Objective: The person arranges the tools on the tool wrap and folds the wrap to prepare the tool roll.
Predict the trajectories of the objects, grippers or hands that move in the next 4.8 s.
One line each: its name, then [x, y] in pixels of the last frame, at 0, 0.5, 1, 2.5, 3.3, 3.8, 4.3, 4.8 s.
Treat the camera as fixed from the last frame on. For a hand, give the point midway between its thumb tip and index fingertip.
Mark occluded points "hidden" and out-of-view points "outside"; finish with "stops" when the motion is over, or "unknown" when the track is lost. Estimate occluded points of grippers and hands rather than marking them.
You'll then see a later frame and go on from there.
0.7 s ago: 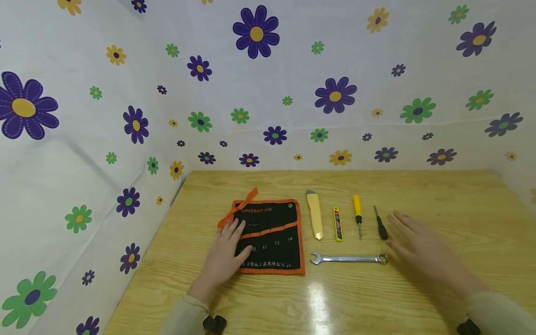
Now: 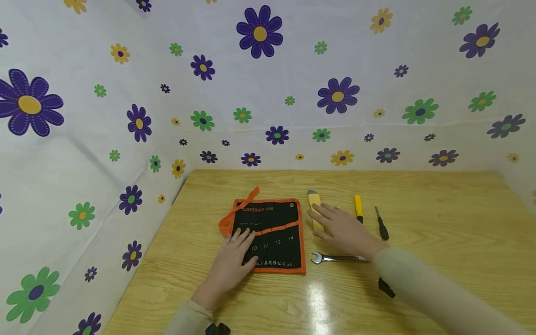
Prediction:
left hand: [259, 242] [263, 246] [261, 244] [247, 229] [245, 222] [246, 218] [247, 221] [244, 232]
right hand: [312, 220] [291, 221] [290, 227] [286, 253] [280, 263] [274, 267] [277, 266] [292, 261]

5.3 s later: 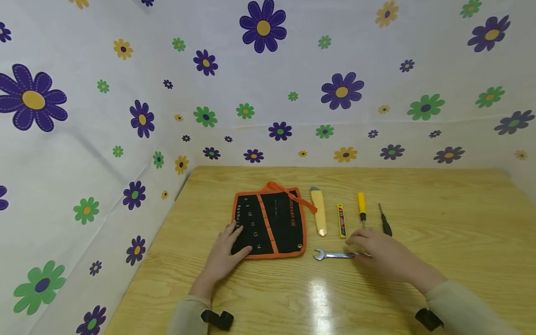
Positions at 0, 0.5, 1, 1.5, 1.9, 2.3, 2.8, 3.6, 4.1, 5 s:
silver combination wrench: [348, 255] [350, 254] [350, 254] [346, 252] [347, 251] [343, 247] [318, 241] [306, 241] [304, 244] [290, 244]
right hand: [349, 249] [369, 256] [370, 256] [366, 253] [367, 238] [363, 233] [339, 227] [324, 229] [324, 240] [314, 241]

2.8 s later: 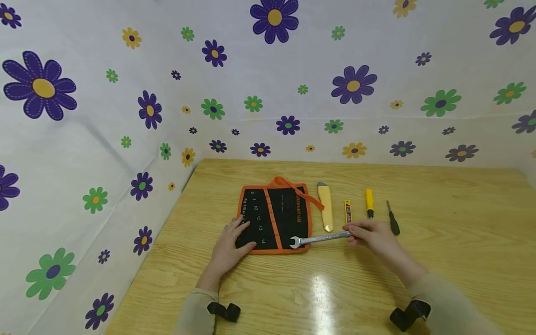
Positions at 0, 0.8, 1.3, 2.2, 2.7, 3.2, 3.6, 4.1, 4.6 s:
silver combination wrench: [325, 237] [313, 237] [311, 240] [297, 240] [291, 239] [287, 240] stops
right hand: [346, 225] [331, 226] [331, 237] [320, 238] [313, 234] [302, 236] [298, 239] stops

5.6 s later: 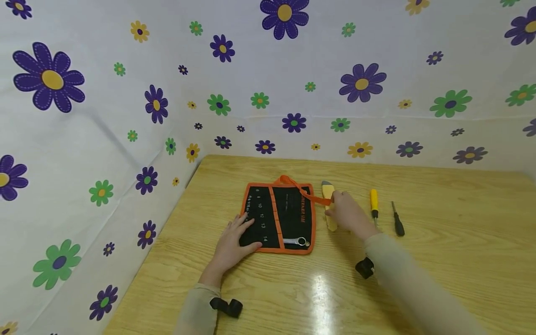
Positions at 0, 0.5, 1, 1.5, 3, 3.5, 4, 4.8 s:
pale yellow utility knife: [329, 206] [329, 206] [332, 206] [330, 211] [310, 214] [309, 218] [304, 221] [304, 224]
right hand: [328, 206] [327, 190] [328, 190] [329, 190] [321, 202] [319, 208] [315, 215] [316, 224]

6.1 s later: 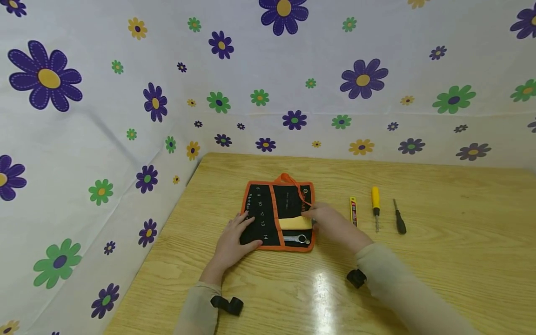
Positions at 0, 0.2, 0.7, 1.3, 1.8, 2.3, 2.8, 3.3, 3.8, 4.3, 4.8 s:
yellow spare blade case: [353, 213] [353, 213] [353, 213] [353, 213] [353, 213] [353, 213] [353, 213] [349, 214] [348, 214] [334, 210] [316, 198]
right hand: [308, 219] [305, 218] [300, 218] [295, 223] [300, 220] [313, 215] [342, 199] [346, 195] [347, 198] [339, 191] [330, 186]

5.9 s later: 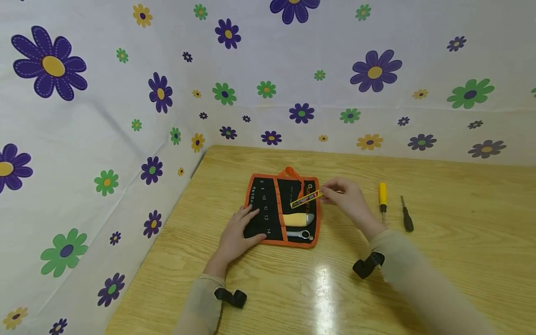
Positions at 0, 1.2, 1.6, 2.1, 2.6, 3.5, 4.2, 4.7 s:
yellow spare blade case: [307, 198] [300, 205] [301, 206] [297, 206] [291, 207] [286, 209] stops
right hand: [321, 188] [314, 198] [315, 199] [309, 200] [302, 204] [288, 205] [296, 202] [312, 202]

